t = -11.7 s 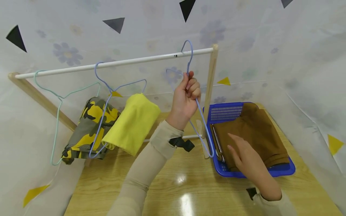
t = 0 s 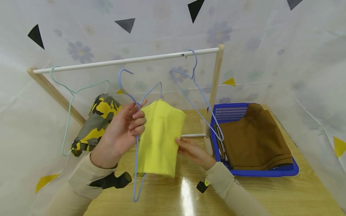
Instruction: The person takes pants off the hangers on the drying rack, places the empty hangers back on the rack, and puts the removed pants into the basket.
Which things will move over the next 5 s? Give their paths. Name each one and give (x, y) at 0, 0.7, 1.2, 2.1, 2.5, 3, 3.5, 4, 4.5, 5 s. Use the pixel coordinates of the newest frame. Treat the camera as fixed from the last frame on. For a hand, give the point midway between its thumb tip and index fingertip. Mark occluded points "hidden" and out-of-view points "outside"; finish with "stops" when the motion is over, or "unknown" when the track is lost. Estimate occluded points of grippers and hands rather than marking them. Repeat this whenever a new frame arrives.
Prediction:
blue wire hanger: (139, 115) (138, 116) (138, 117) (139, 120) (142, 123) (144, 125) (142, 127) (138, 129) (139, 134) (139, 138)
folded yellow pants: (161, 138) (159, 139) (160, 140) (163, 138) (167, 137) (168, 135) (169, 135) (173, 132) (176, 132) (179, 135)
left hand: (141, 102) (140, 103) (138, 104) (141, 104) (146, 110) (143, 117) (143, 119) (138, 121) (140, 125) (139, 130)
right hand: (176, 141) (169, 145) (171, 138) (177, 126) (178, 124) (179, 123) (183, 123) (190, 118) (194, 116) (198, 119)

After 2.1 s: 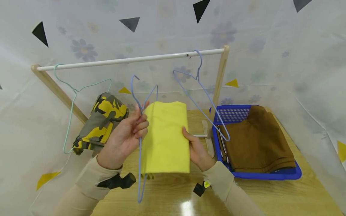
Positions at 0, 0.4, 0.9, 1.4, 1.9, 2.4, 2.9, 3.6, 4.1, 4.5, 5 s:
blue wire hanger: (142, 119) (146, 123) (147, 125) (146, 127) (141, 129) (142, 134) (142, 138) stops
folded yellow pants: (166, 138) (170, 137) (171, 136) (172, 136) (176, 132) (179, 133) (182, 135) (203, 126) (236, 111) (255, 102) (268, 93)
left hand: (144, 104) (149, 110) (146, 117) (146, 118) (141, 121) (143, 125) (142, 130) stops
right hand: (180, 127) (180, 125) (182, 124) (186, 123) (194, 119) (199, 117) (203, 120) (226, 110) (269, 108) (296, 99) (314, 86)

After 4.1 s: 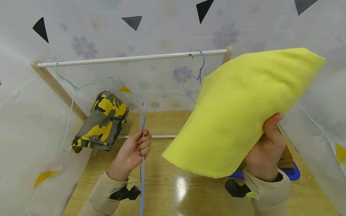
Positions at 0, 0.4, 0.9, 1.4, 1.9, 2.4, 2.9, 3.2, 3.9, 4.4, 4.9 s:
blue wire hanger: (143, 138) (144, 138) (144, 138) (144, 139) (146, 141) (147, 142) (148, 143) stops
folded yellow pants: (241, 111) (259, 102) (273, 93) (281, 92) (288, 94) (294, 99) (292, 103) (289, 108) (277, 122) (262, 128) (245, 128)
right hand: (274, 108) (301, 100) (319, 87) (334, 90) (339, 88) (341, 93) (331, 96) (320, 101) (304, 111) (286, 116) (266, 114)

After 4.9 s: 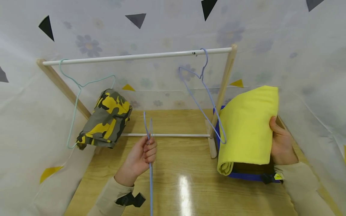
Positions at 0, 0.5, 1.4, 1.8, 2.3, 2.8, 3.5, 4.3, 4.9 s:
folded yellow pants: (249, 128) (243, 125) (243, 130) (246, 131) (252, 135) (259, 138) (261, 143) (259, 140) (258, 140)
right hand: (271, 114) (263, 111) (260, 116) (263, 122) (263, 127) (273, 129) (278, 137) (274, 130) (275, 129)

